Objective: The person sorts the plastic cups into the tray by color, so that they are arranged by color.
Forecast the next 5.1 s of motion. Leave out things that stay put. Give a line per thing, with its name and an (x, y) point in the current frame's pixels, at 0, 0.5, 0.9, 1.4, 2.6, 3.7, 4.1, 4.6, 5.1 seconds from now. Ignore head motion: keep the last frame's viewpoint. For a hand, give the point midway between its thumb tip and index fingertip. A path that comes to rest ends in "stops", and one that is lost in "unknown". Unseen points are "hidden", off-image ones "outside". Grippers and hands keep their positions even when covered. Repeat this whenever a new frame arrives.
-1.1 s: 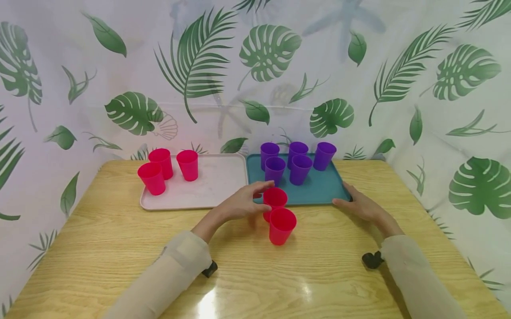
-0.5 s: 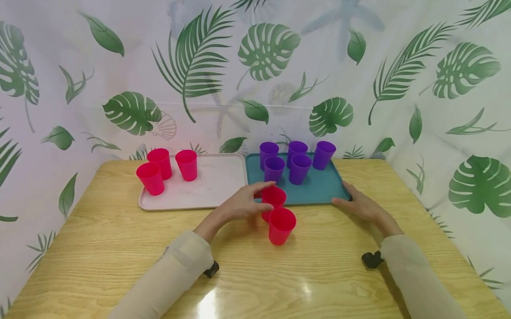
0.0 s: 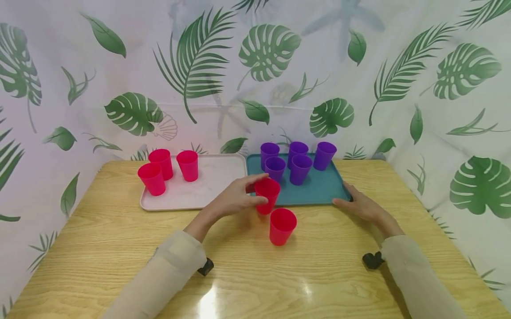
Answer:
red plastic cup: (266, 196) (246, 189) (221, 186) (196, 186) (180, 182) stops
left hand: (275, 185) (255, 178) (232, 176) (209, 175) (193, 168) (240, 175) (267, 194) (287, 211) (290, 216)

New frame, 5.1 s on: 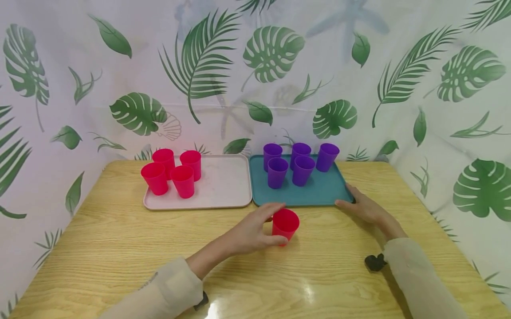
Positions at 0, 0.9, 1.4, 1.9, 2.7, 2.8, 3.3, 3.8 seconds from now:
red plastic cup: (284, 226) (286, 228) (274, 211) (241, 172) (219, 158) (220, 159) (220, 166) (219, 169)
left hand: (292, 216) (294, 215) (282, 198) (252, 162) (230, 148) (230, 149) (230, 156) (230, 159)

